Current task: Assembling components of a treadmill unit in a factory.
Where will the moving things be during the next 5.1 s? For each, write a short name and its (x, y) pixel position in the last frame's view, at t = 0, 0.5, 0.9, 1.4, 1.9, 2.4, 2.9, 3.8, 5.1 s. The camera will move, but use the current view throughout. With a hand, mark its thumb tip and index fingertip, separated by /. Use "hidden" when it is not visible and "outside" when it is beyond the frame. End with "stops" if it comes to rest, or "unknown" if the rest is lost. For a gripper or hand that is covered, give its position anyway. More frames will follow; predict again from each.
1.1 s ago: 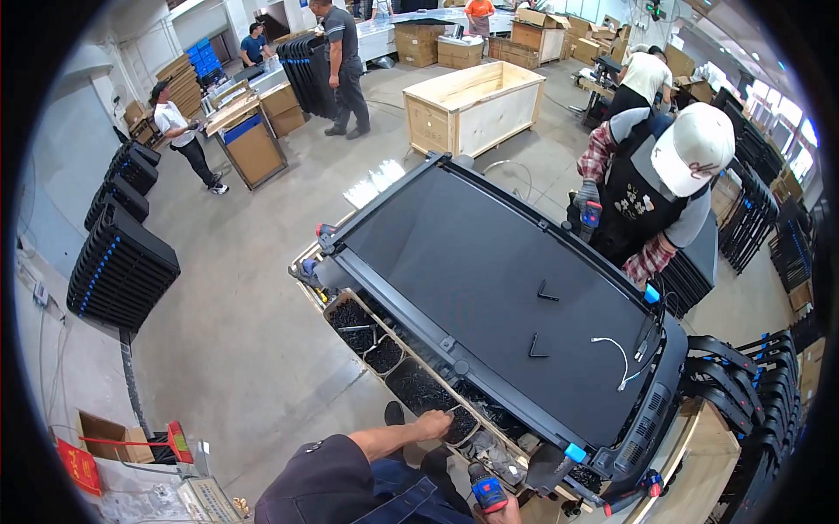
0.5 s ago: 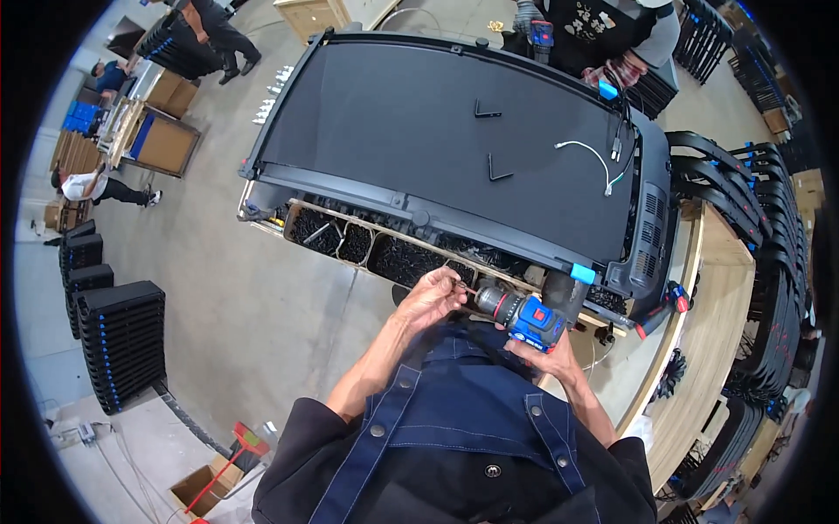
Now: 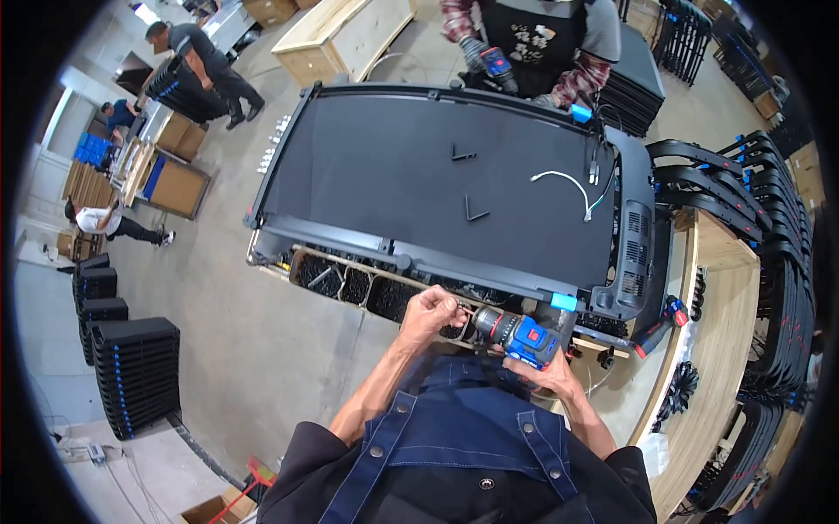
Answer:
blue and red cordless drill: (523, 338) (547, 326) (538, 350) (563, 352) (596, 346) (585, 301) (576, 292) (567, 290) (552, 352)
black L-shaped bracket: (471, 215) (471, 215) (483, 224) (507, 261) (536, 284) hidden hidden hidden (537, 278)
small black screw: (464, 309) (505, 266) (512, 281) (540, 284) (561, 283) hidden hidden hidden hidden
left hand: (451, 300)/(452, 306) (468, 213)/(460, 207) (484, 224)/(487, 215) (492, 253)/(487, 246) (522, 273)/(521, 270) (533, 271)/(536, 264) (533, 270)/(537, 266) (467, 328)/(469, 317) (480, 323)/(492, 324)
right hand: (507, 363)/(508, 344) (518, 345)/(529, 319) (508, 362)/(525, 340) (533, 364)/(548, 343) (571, 362)/(579, 339) (590, 330)/(594, 320) (584, 318)/(587, 307) (585, 309)/(583, 290) (539, 379)/(538, 355)

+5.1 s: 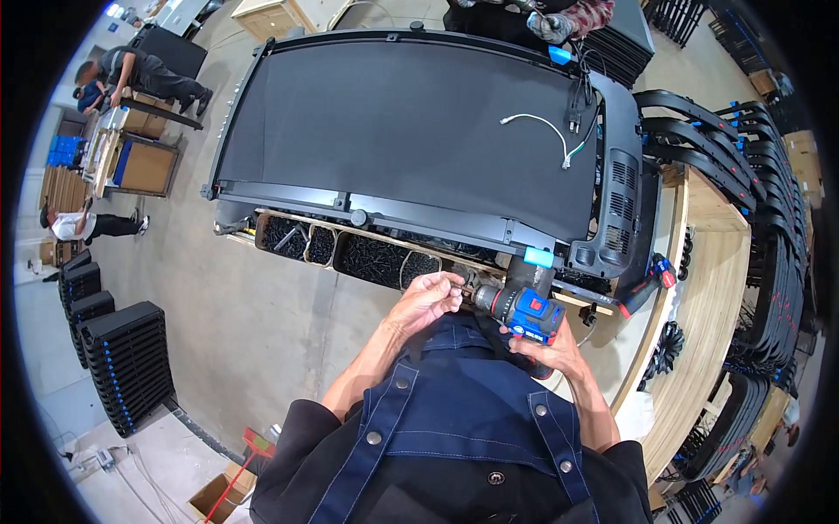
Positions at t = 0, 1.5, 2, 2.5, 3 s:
blue and red cordless drill: (527, 313) (554, 260) (554, 268) (546, 258) (472, 308)
left hand: (446, 281)/(460, 281) (514, 254)/(525, 269) (516, 259)/(528, 278) (423, 265)/(424, 254) (360, 227)/(371, 209)
right hand: (512, 343)/(511, 316) (557, 280)/(560, 264) (560, 284)/(563, 259) (560, 282)/(556, 248) (463, 329)/(483, 314)

